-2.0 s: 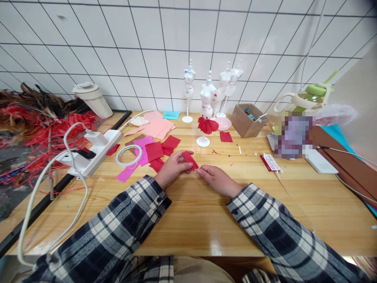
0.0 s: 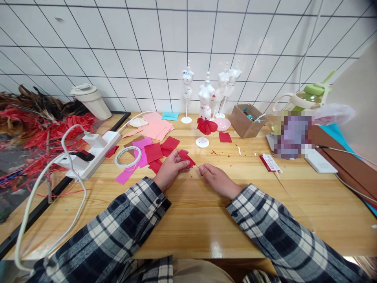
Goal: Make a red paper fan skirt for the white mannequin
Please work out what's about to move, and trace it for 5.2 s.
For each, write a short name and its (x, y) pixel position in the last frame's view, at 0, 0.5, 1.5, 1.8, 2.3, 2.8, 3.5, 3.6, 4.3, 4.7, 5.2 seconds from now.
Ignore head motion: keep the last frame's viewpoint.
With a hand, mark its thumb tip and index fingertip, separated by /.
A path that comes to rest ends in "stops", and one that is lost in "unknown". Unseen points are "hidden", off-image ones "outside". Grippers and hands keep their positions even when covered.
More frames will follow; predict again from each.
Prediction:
folded red paper piece: (187, 159) (189, 162) (190, 163) (189, 160) (192, 164) (188, 175) (189, 169) stops
small black thread snips: (199, 167) (198, 169) (198, 173) (198, 171) (207, 168) (204, 175) (200, 172) stops
left hand: (192, 162)/(187, 153) (195, 166)/(191, 156) (194, 168)/(193, 157) (193, 165)/(190, 154) (197, 166)/(189, 149) (196, 181)/(196, 179) (194, 172)/(192, 172) stops
right hand: (199, 166)/(202, 176) (197, 169)/(202, 178) (196, 172)/(203, 181) (197, 171)/(206, 180) (200, 170)/(201, 175) (198, 179)/(198, 182) (199, 170)/(203, 181) (198, 171)/(201, 182) stops

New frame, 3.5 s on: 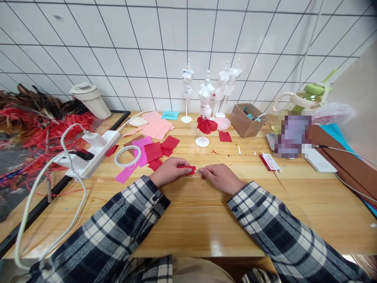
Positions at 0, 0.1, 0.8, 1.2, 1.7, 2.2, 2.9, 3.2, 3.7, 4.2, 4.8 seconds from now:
folded red paper piece: (189, 168) (189, 168) (190, 169) (190, 170) (190, 170) (191, 171) (190, 172) (189, 174) stops
small black thread snips: (200, 171) (199, 173) (199, 173) (199, 173) (199, 173) (199, 173) (199, 175) (198, 177) stops
left hand: (194, 171)/(192, 172) (195, 171)/(193, 172) (196, 172)/(193, 173) (196, 172)/(193, 173) (196, 172)/(193, 173) (196, 172)/(193, 174) (195, 176)/(194, 176) (194, 178)/(193, 179) (194, 182)/(191, 184) stops
right hand: (199, 170)/(203, 180) (198, 171)/(201, 182) (197, 171)/(201, 183) (197, 170)/(201, 183) (197, 170)/(201, 183) (196, 171)/(202, 184) (196, 174)/(202, 184) (195, 175)/(201, 186) (194, 179)/(201, 189) stops

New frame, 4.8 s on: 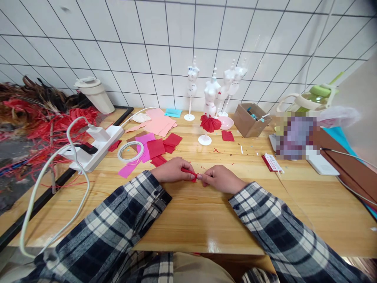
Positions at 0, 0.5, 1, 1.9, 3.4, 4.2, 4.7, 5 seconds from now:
folded red paper piece: (191, 174) (193, 168) (192, 163) (194, 165) (193, 168) (192, 170) stops
small black thread snips: (199, 177) (201, 170) (200, 168) (201, 169) (201, 170) (200, 172) stops
left hand: (197, 179)/(194, 180) (199, 171)/(195, 173) (197, 166)/(195, 168) (199, 168)/(196, 169) (200, 170)/(196, 171) (197, 175)/(196, 175) (196, 177)/(195, 178) (196, 177)/(195, 179)
right hand: (196, 177)/(205, 188) (200, 167)/(204, 181) (200, 166)/(203, 179) (200, 166)/(203, 179) (200, 167)/(205, 181) (199, 171)/(205, 183) (198, 173)/(204, 184) (198, 175)/(204, 185)

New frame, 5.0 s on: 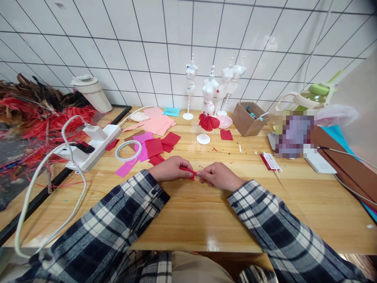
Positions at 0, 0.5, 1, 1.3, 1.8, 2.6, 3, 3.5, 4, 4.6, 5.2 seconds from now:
small black thread snips: (198, 174) (198, 174) (197, 175) (197, 175) (199, 172) (200, 167) (200, 166) (199, 167) (199, 167) (200, 169) (198, 173)
left hand: (194, 176)/(193, 177) (194, 176)/(193, 177) (194, 177)/(193, 178) (194, 178)/(193, 178) (195, 175)/(193, 176) (198, 168)/(194, 168) (197, 169)/(195, 169) (197, 168)/(194, 169) (198, 168)/(194, 170) (196, 170)/(194, 172) (194, 176)/(193, 177)
right hand: (196, 173)/(202, 184) (195, 173)/(202, 184) (195, 174)/(202, 184) (194, 175)/(202, 184) (196, 171)/(205, 183) (197, 164)/(203, 179) (198, 164)/(202, 178) (198, 164)/(202, 178) (197, 165)/(204, 178) (197, 166)/(202, 179) (195, 171)/(202, 183)

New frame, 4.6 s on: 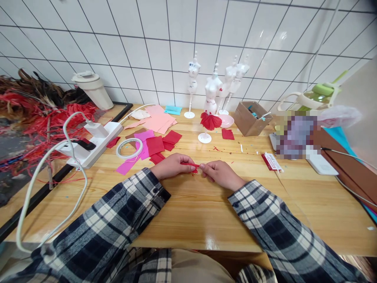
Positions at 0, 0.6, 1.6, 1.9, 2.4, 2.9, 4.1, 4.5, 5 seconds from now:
small black thread snips: (201, 167) (199, 172) (198, 175) (198, 175) (201, 167) (201, 166) (198, 173) stops
left hand: (197, 169)/(195, 170) (195, 174)/(194, 176) (194, 177)/(194, 178) (194, 177)/(194, 178) (198, 169)/(196, 170) (199, 168)/(196, 169) (194, 176)/(194, 176) stops
right hand: (199, 165)/(203, 178) (197, 169)/(203, 182) (195, 175)/(203, 184) (196, 173)/(203, 184) (199, 164)/(204, 179) (198, 163)/(204, 177) (197, 170)/(203, 183) (195, 172)/(202, 183) (195, 174)/(204, 184)

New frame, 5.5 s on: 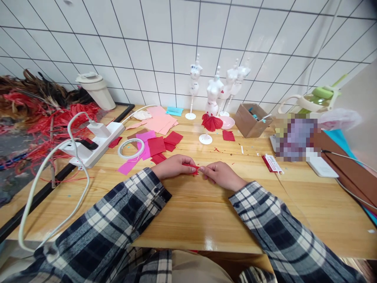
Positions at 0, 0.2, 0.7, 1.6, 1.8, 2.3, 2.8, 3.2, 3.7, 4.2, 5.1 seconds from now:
folded red paper piece: (193, 167) (193, 165) (195, 166) (194, 166) (194, 166) (195, 167) (193, 167) (190, 174) (190, 174) (190, 174) (192, 171)
left hand: (198, 171)/(196, 172) (200, 168)/(196, 169) (200, 168)/(196, 170) (200, 168)/(197, 170) (200, 169)/(197, 170) (200, 169)/(197, 171) (199, 170)/(197, 171) (194, 180)/(192, 181) (194, 180)/(192, 181) (195, 180)/(193, 181) (196, 176)/(194, 177)
right hand: (199, 167)/(205, 180) (198, 165)/(203, 178) (199, 163)/(204, 177) (199, 163)/(205, 178) (199, 164)/(205, 178) (200, 164)/(206, 178) (204, 161)/(208, 176) (197, 173)/(203, 184) (197, 172)/(204, 184) (196, 173)/(204, 185) (197, 171)/(206, 183)

